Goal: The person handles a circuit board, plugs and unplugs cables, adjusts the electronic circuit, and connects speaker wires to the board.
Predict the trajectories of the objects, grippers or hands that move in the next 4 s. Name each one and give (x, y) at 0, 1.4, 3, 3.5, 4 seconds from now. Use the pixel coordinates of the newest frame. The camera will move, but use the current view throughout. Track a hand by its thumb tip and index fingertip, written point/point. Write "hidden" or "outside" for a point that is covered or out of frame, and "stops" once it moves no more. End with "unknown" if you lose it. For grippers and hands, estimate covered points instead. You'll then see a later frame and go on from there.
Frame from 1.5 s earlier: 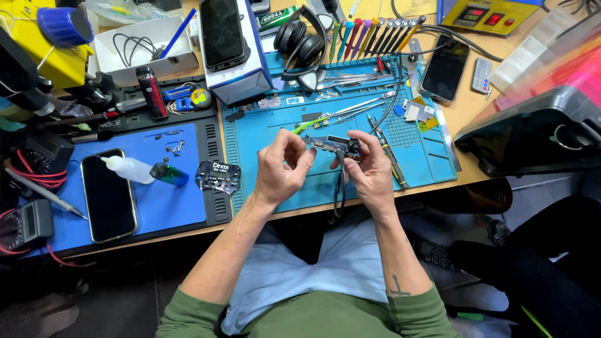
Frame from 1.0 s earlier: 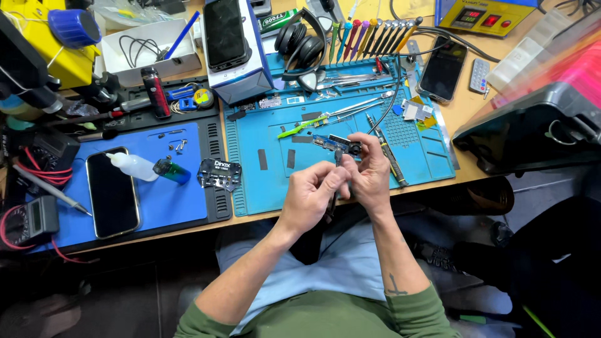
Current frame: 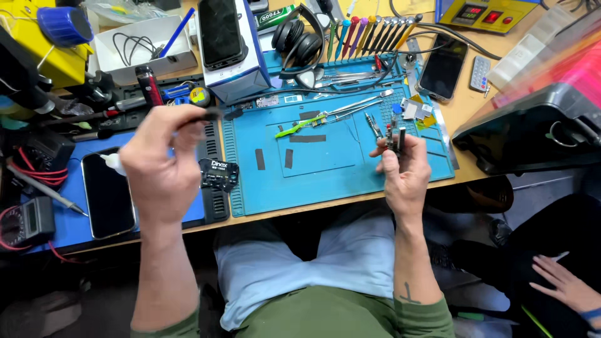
blue circuit board: (395, 137) (325, 150) (331, 148) (328, 154) (331, 154)
black USB cable: (319, 91) (301, 96) stops
left hand: (190, 117)/(189, 111) (165, 160)/(150, 147) unknown
right hand: (389, 148)/(395, 142) (334, 158)/(334, 144) (341, 150)/(343, 141) (334, 160)/(334, 151) (338, 161)/(338, 146)

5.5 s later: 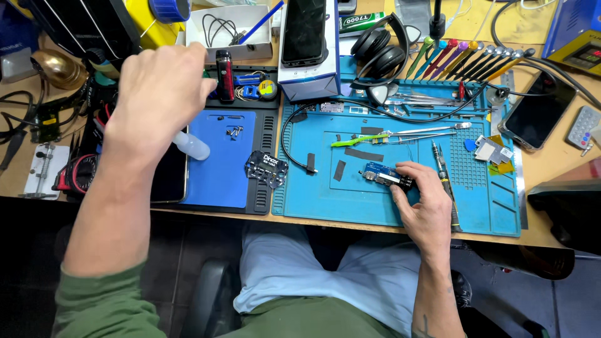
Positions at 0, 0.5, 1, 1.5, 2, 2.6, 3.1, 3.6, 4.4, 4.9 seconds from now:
blue circuit board: (387, 176) (386, 176) (386, 176) (391, 175) (398, 171) (414, 174) (403, 171) (393, 168) (400, 173) (441, 168)
translucent squeeze bottle: (192, 146) (191, 136) (186, 112) (185, 119) stops
black and yellow soldering iron: (445, 183) (445, 183) (445, 183) (445, 183) (445, 183) (445, 175) (412, 176) (385, 199) (366, 172) (340, 182)
left hand: (204, 90)/(185, 79) (206, 136)/(180, 122) (197, 112)/(176, 106) (236, 146)/(222, 144) (393, 181)/(396, 162) (419, 184)/(423, 174) (418, 162)/(412, 184) (389, 184)/(391, 201) (370, 168)/(361, 198) (352, 183)/(361, 178)
right hand: (396, 186)/(397, 171) (389, 185)/(398, 167) (389, 184)/(398, 166) (399, 183)/(408, 162) (436, 185)/(444, 169) (445, 186)/(457, 178) (423, 180)/(421, 166) (452, 85)/(445, 89) (410, 181)/(412, 167) (453, 177)/(475, 156)

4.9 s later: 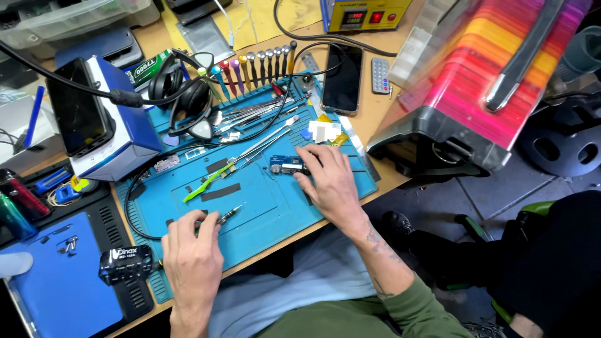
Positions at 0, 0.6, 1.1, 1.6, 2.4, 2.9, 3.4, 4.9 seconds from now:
black and yellow soldering iron: (202, 232) (183, 241) (183, 241) (183, 241) (183, 241) (183, 241) (183, 241) hidden
colorful wooden speaker cabinet: (488, 80) (488, 80) (496, 81) (548, 307) outside outside outside (246, 332)
black speaker control panel: (437, 150) (437, 150) (423, 158) outside (254, 325) (265, 328) (245, 279) (199, 251)
left hand: (214, 226)/(218, 218) (571, 123)/(508, 31) (520, 9)/(525, 8) outside outside outside/(181, 327) outside/(192, 287) (171, 308)/(154, 286)
right hand: (295, 173)/(301, 147) (409, 200)/(373, 131) (336, 237)/(340, 211) outside outside/(313, 257) outside/(338, 257) (301, 298)/(292, 216) (328, 329)/(300, 241)

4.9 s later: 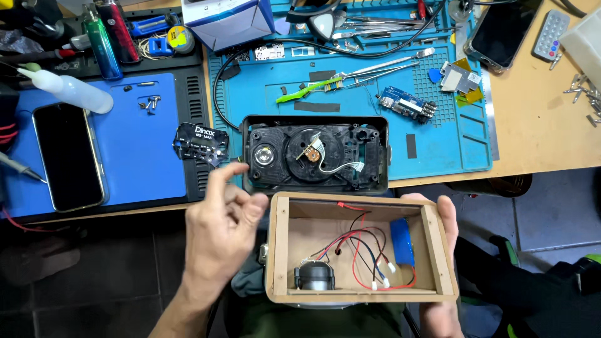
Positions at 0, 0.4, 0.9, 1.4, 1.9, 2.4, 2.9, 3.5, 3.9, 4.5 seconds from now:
blue circuit board: (407, 104) (407, 104) (407, 104) (407, 104) (407, 104) (411, 106) (430, 169) (423, 264) (406, 244) (407, 229)
colorful wooden speaker cabinet: (362, 249) (355, 260) (345, 237) (339, 235) (348, 243) stops
red and black speaker wires: (357, 246) (357, 246) (335, 235) (333, 230) (350, 234) (334, 230) (332, 211) (343, 242) (342, 244) (344, 237)
left hand: (266, 198)/(244, 171) (251, 224)/(281, 220) (305, 228)/(315, 217) (343, 199)/(351, 195) (380, 177)/(357, 197) (311, 265)/(311, 248) (336, 219)/(332, 215) (319, 239)/(320, 237) (316, 259)/(321, 256) (323, 239)/(307, 249)
right hand: (469, 281)/(421, 182) (435, 303)/(419, 204) (409, 293)/(410, 211) (435, 230)/(428, 180) (436, 141)/(442, 120) (415, 120)/(417, 98) (433, 185)/(440, 156) (438, 260)/(422, 244) (424, 253)/(414, 238) (426, 236)/(413, 218)

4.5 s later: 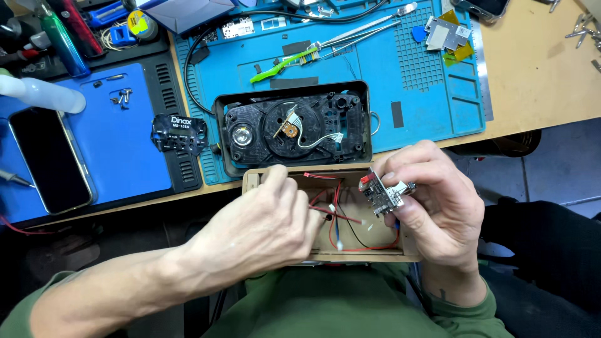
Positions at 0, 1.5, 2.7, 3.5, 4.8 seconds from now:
blue circuit board: (383, 192) (376, 164) (403, 150) (419, 144) (337, 118)
red and black speaker wires: (329, 208) (311, 223) (308, 212) (326, 203) (326, 203)
white ribbon cable: (315, 144) (315, 144) (315, 144) (310, 118) (319, 121)
left hand: (305, 212)/(290, 224) (298, 242)/(303, 240) (279, 246)/(282, 225) (317, 126)/(313, 125) (316, 123)/(314, 124)
right hand: (403, 198)/(391, 181) (387, 183)/(394, 160) (403, 170)/(392, 104) (415, 158)/(410, 98) (345, 141)/(327, 100)

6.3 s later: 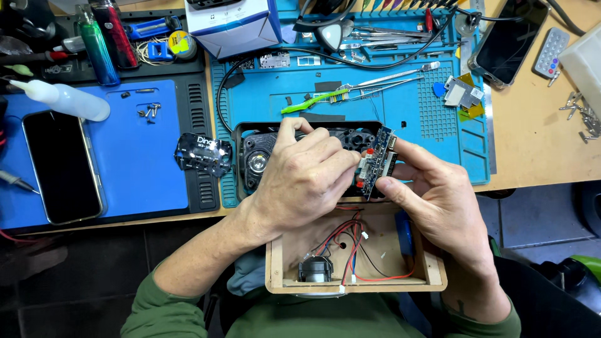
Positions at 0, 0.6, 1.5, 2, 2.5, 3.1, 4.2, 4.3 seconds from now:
blue circuit board: (377, 162) (376, 162) (376, 160) (379, 159) (379, 161) (386, 157) (384, 152) (383, 151)
left hand: (354, 153)/(349, 165) (354, 153)/(344, 166) (350, 149)/(339, 167) (348, 147)/(342, 174) (353, 146)/(346, 168) (353, 148)/(339, 169) (356, 154)/(361, 152) (361, 155)/(359, 155)
right hand: (378, 183)/(379, 138) (378, 183)/(390, 142) (380, 183)/(382, 139) (383, 182)/(383, 139) (384, 182)/(384, 138) (390, 179)/(391, 131) (392, 172)/(386, 130) (390, 173)/(388, 127)

